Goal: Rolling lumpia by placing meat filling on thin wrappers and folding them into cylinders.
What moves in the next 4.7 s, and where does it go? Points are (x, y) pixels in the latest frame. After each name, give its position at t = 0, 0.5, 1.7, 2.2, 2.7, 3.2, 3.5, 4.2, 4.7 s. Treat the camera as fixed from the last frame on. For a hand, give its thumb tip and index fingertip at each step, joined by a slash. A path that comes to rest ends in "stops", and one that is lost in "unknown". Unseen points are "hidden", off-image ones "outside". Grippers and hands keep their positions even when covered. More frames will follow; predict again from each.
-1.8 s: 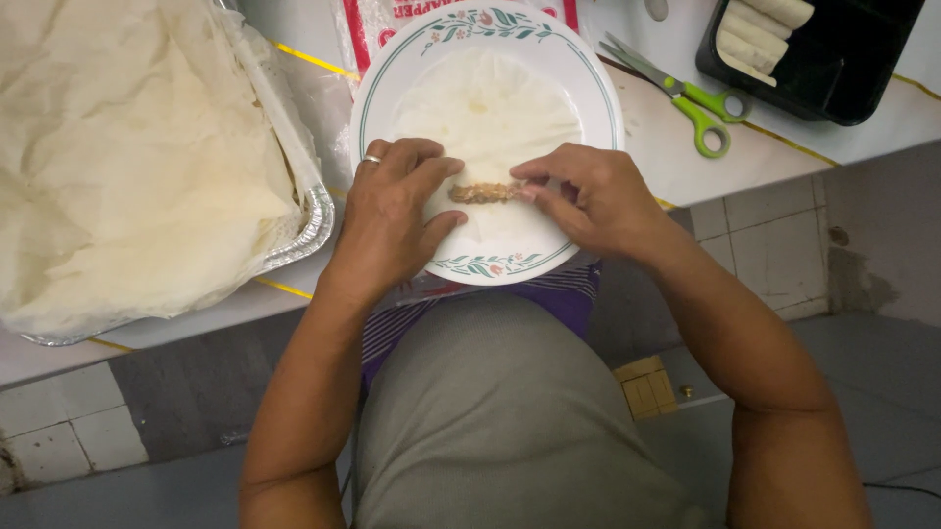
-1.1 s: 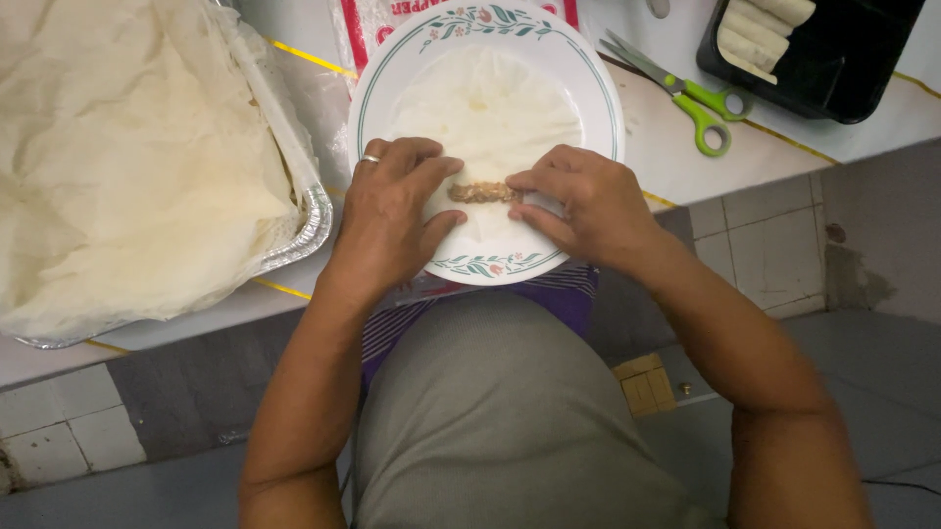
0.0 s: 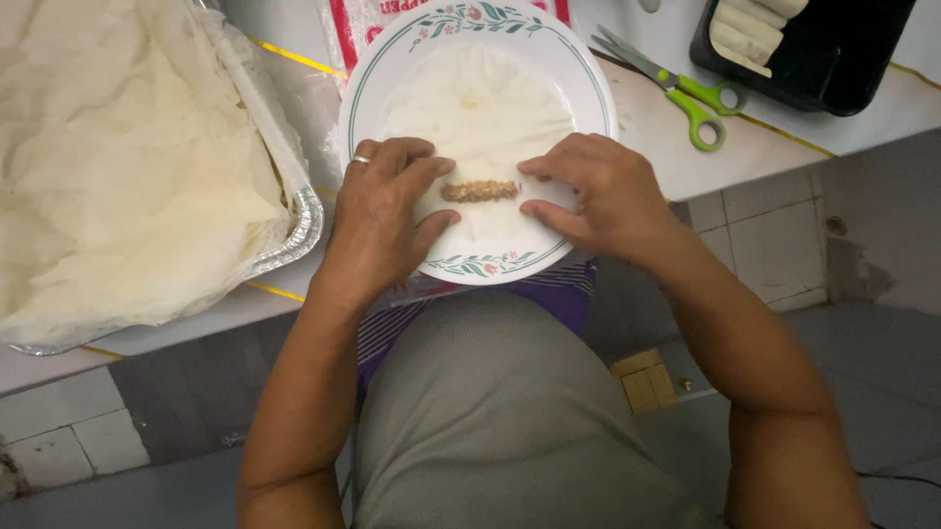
left hand: (446, 211)/(449, 166) (445, 213)/(448, 169) (445, 207)/(446, 189) (443, 199)/(446, 191) (442, 199)/(445, 191) (445, 208)/(447, 186) (441, 214)/(445, 180) (440, 206)/(443, 191) (448, 202)/(451, 193)
right hand: (528, 199)/(521, 166) (511, 195)/(507, 180) (471, 199)/(467, 185) (473, 195)/(469, 186) (473, 193)/(468, 185) (486, 200)/(477, 180) stops

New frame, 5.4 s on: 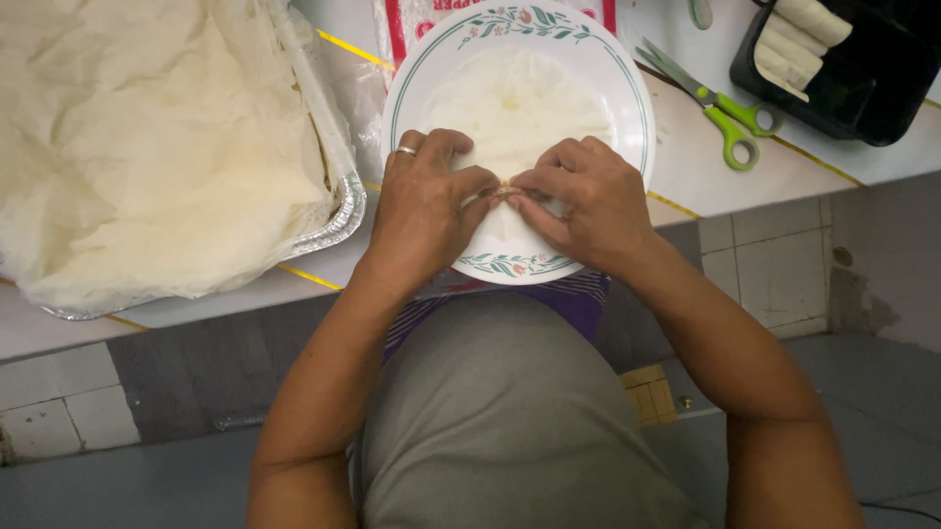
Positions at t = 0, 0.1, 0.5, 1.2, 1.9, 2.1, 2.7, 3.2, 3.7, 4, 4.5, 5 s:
right hand: (517, 192)/(516, 180) (519, 199)/(518, 174) (525, 192)/(519, 185) (533, 201)/(528, 174) (542, 205)/(536, 177) (550, 207)/(547, 171) (543, 212)/(545, 165) (577, 209)/(575, 170) (541, 208)/(541, 172) (525, 199)/(519, 184) (507, 193)/(504, 187) (512, 201)/(507, 182)

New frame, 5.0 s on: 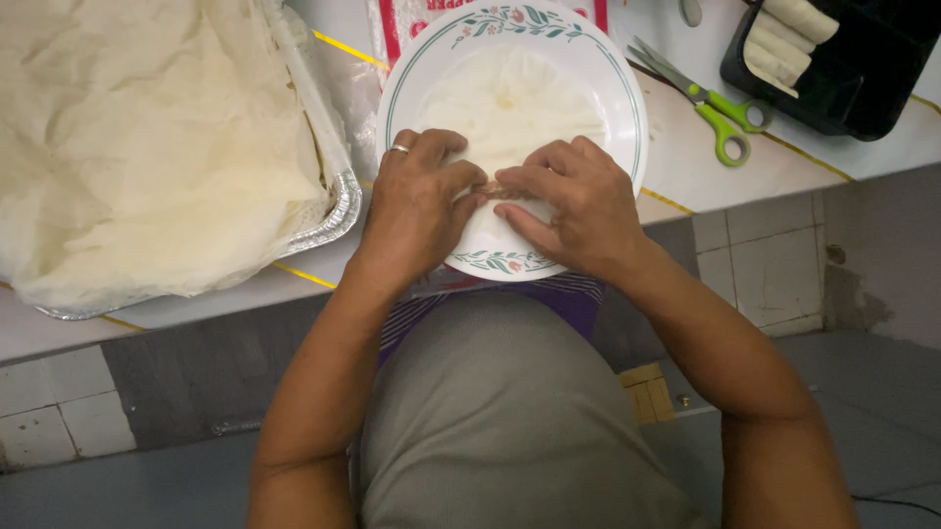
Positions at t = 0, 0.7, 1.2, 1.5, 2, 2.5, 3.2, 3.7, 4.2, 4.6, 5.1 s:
left hand: (477, 193)/(478, 186) (478, 195)/(481, 178) (479, 196)/(483, 178) (479, 195)/(483, 179) (475, 206)/(481, 177) (474, 205)/(471, 180) (473, 200)/(474, 183) (470, 219)/(479, 167) (470, 238)/(471, 205) (480, 216)/(487, 213) (479, 188)/(485, 185)
right hand: (506, 197)/(502, 179) (571, 185)/(566, 150) (566, 200)/(558, 197) (564, 198)/(559, 193) (554, 195)/(551, 187) (562, 200)/(560, 195) (558, 200)/(556, 191) (542, 228)/(540, 206) (540, 213)/(538, 211) (544, 208)/(542, 199) (566, 196)/(562, 174)

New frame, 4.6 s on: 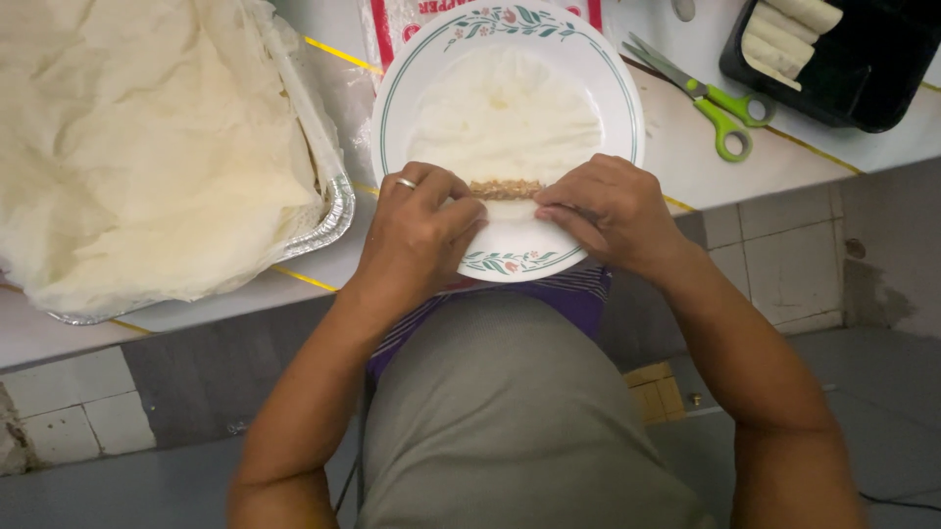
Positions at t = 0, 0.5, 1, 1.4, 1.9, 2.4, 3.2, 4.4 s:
left hand: (474, 218)/(481, 215) (472, 189)/(478, 186) (475, 182)/(479, 177) (478, 171)/(479, 156) (500, 194)/(507, 188) (498, 200)/(509, 185) (485, 193)/(492, 180) (516, 196)/(526, 185)
right hand: (537, 208)/(535, 199) (559, 195)/(555, 174) (520, 206)/(509, 197) (516, 192)/(509, 178) (520, 192)/(515, 174) (524, 191)/(517, 177) (528, 197)/(523, 180) (588, 154)/(595, 111)

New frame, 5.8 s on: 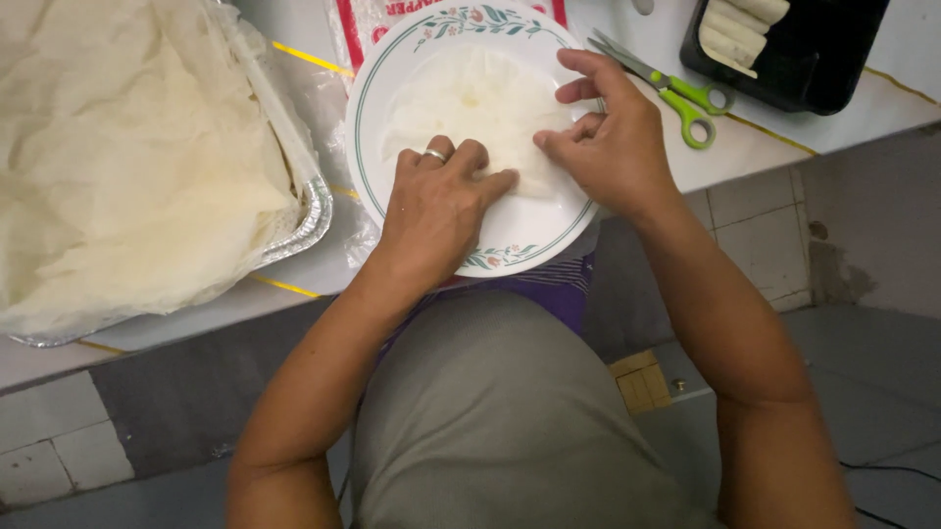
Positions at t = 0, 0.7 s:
right hand: (537, 138)/(557, 61) (535, 111)/(563, 43)

